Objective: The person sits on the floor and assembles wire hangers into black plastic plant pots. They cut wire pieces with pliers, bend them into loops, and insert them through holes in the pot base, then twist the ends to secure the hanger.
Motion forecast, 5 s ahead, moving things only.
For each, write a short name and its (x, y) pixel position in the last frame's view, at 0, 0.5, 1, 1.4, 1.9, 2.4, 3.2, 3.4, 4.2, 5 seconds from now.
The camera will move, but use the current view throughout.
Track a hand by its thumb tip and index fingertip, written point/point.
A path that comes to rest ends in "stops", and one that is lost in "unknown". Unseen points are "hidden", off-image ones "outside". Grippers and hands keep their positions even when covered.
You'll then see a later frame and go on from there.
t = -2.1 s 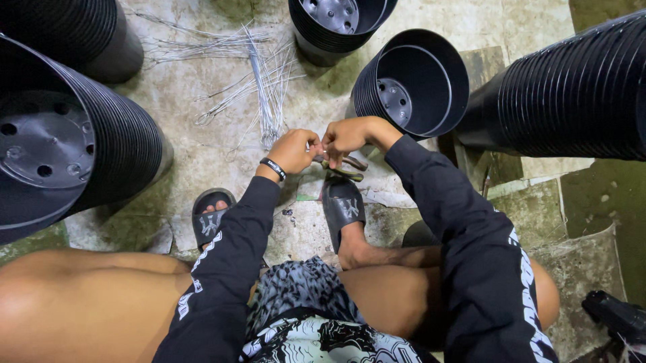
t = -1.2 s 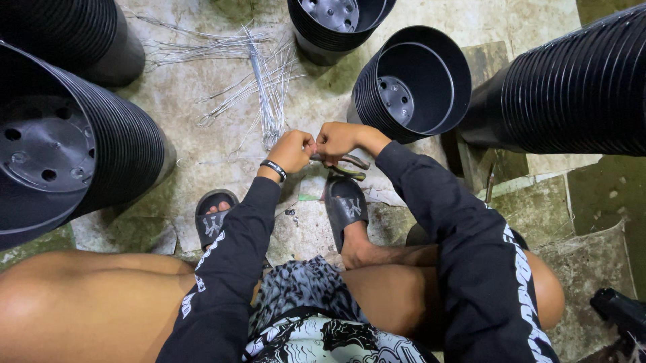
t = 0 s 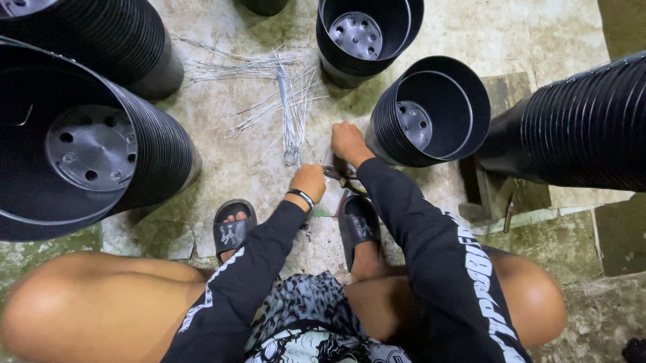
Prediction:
three-strand wire hanger: (327, 158) (324, 153) (296, 128) (282, 119) (287, 125) (288, 125) (288, 120) (288, 116) (290, 129) (249, 93)
left hand: (319, 174)/(318, 174) (303, 169)/(303, 172) (274, 107)/(268, 86) (256, 84)/(255, 65) (277, 112)/(278, 93) (279, 120)/(281, 103) (278, 119)/(279, 110) (277, 121)/(279, 112) (282, 132)/(284, 124) (235, 57)/(230, 57)
right hand: (335, 135)/(335, 132) (343, 135)/(346, 131) (321, 151)/(326, 163) (301, 150)/(311, 145) (291, 131)/(290, 129) (293, 129)/(292, 129) (296, 127)/(298, 125) (307, 121)/(311, 118) (294, 131)/(303, 134) (344, 147)/(336, 150)

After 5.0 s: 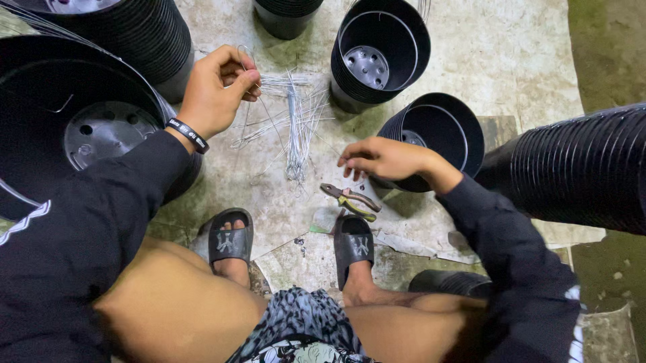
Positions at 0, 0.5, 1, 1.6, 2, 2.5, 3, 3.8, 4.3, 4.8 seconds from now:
three-strand wire hanger: (264, 107) (311, 134) (309, 133) (322, 121) (340, 114) (403, 87) (428, 91) (388, 50) (416, 40) (447, 41)
left hand: (256, 73)/(251, 73) (261, 81)/(262, 80) (261, 84)/(255, 84) (309, 106)/(308, 95) (338, 124)/(342, 105) (293, 142)/(287, 157) (284, 143)/(276, 141) (269, 105)/(271, 111) (276, 95)/(275, 101) (315, 51)/(325, 61)
right hand: (347, 166)/(339, 168) (383, 192)/(374, 194) (374, 196)/(383, 202) (364, 179)/(362, 150) (340, 127)/(335, 123) (449, 55)/(442, 56) (461, 62)/(454, 74) (412, 123)/(400, 109) (410, 149)/(406, 146) (459, 129)/(457, 136)

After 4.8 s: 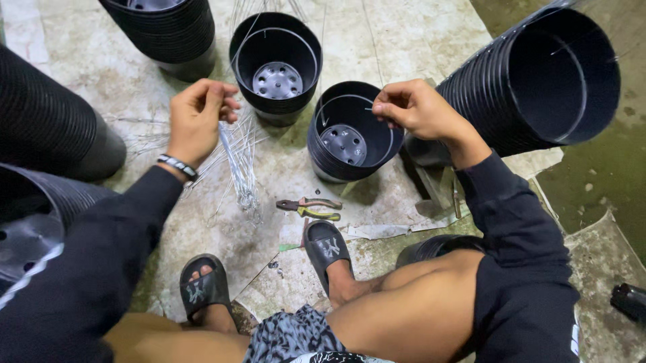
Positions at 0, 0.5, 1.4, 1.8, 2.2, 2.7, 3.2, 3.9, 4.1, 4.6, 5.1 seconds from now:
three-strand wire hanger: (328, 35) (395, 33) (388, 3) outside (281, 5) (188, 22) (219, 39) (200, 58) (187, 62) (179, 63) (177, 59)
black plastic plant pot: (357, 126) (356, 126) (340, 111) (251, 156) (253, 199) (246, 200) (246, 200) (211, 222) stops
left hand: (214, 85)/(230, 91) (323, 157)/(323, 156) (340, 171)/(334, 168) (270, 241)/(273, 235) (271, 294)/(270, 286) (28, 159)/(7, 139) (69, 165)/(83, 160) (145, 164)/(144, 157) stops
right hand: (375, 109)/(377, 115) (384, 84)/(383, 91) (376, 46)/(377, 51) (325, 48)/(328, 52) (287, 68)/(289, 73) (313, 105)/(312, 108) (319, 122)/(318, 122) (305, 173)/(302, 170) (295, 184)/(295, 180) (287, 181)/(287, 177) (283, 192)/(284, 186)

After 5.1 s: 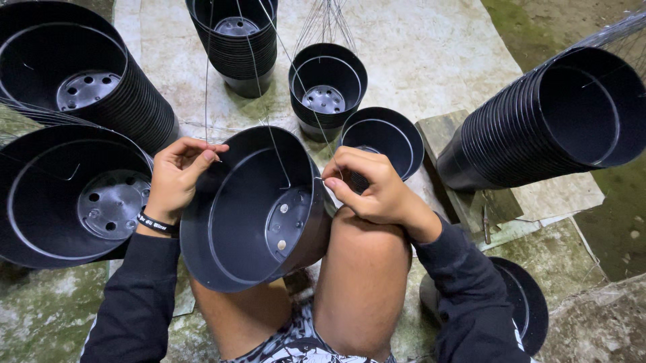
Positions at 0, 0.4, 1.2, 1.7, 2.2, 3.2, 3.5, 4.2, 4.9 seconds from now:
three-strand wire hanger: (255, 71) (240, 69) (308, 71) (315, 71) (327, 73) (298, 72) (295, 72) (301, 69) (310, 71)
black plastic plant pot: (256, 209) (258, 207) (284, 190) stops
left hand: (211, 155)/(211, 149) (214, 154)/(214, 149) (240, 171)/(239, 166) (246, 160)/(244, 155) (245, 162)/(244, 157) (247, 160)/(243, 157) (248, 157)/(243, 155) stops
right hand: (328, 184)/(330, 179) (329, 171)/(329, 170) (338, 133)/(333, 127) (339, 129)/(337, 130) (334, 135)/(333, 133) (318, 152)/(330, 139) (316, 146)/(329, 141) (312, 143)/(328, 142) (316, 136)/(331, 138)

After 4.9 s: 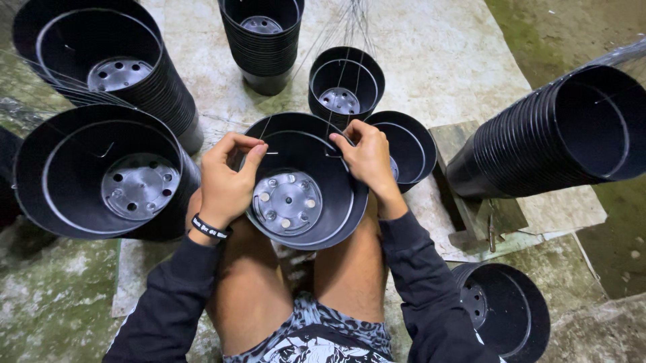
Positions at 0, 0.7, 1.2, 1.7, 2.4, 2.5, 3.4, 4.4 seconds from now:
three-strand wire hanger: (333, 71) (301, 61) (283, 65) (287, 76) (287, 80) (292, 81) (271, 90) (270, 97)
left hand: (264, 147)/(261, 144) (234, 133)/(232, 130) (266, 144)/(263, 140) (278, 153)/(276, 149) (286, 157)/(279, 151) (287, 159)/(279, 148) (309, 210)/(301, 197) (299, 204)/(288, 199)
right hand: (332, 134)/(346, 137) (262, 211)/(259, 200) (343, 177)/(344, 165) (346, 186)/(345, 174) (342, 189)/(341, 174) (344, 190)/(344, 174) (328, 221)/(329, 205) (313, 213)/(314, 201)

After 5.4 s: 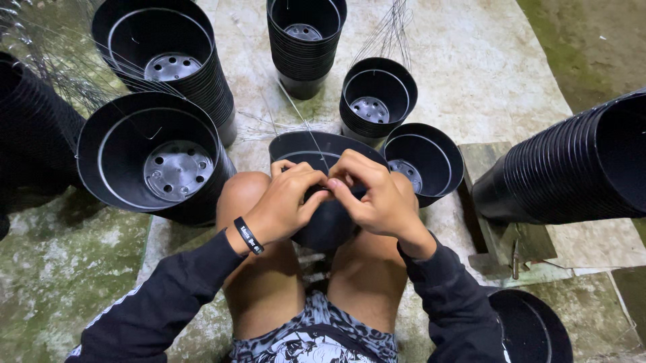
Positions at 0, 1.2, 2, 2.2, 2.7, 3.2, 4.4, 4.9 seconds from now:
three-strand wire hanger: (293, 104) (317, 92) (314, 100) (306, 99) (302, 100) (306, 100) (311, 104) (309, 78)
left hand: (326, 195)/(325, 189) (326, 196)/(325, 194) (329, 188)/(326, 184) (330, 187)/(327, 185) (332, 191)/(329, 185) (329, 197)/(327, 192) (331, 192)/(328, 192) (290, 160)/(282, 140)
right hand: (330, 182)/(333, 179) (331, 170)/(336, 176) (323, 202)/(337, 192) (333, 199)/(337, 190) (339, 195)/(330, 196) (334, 205)/(328, 203) (332, 202)/(335, 201) (367, 182)/(371, 186)

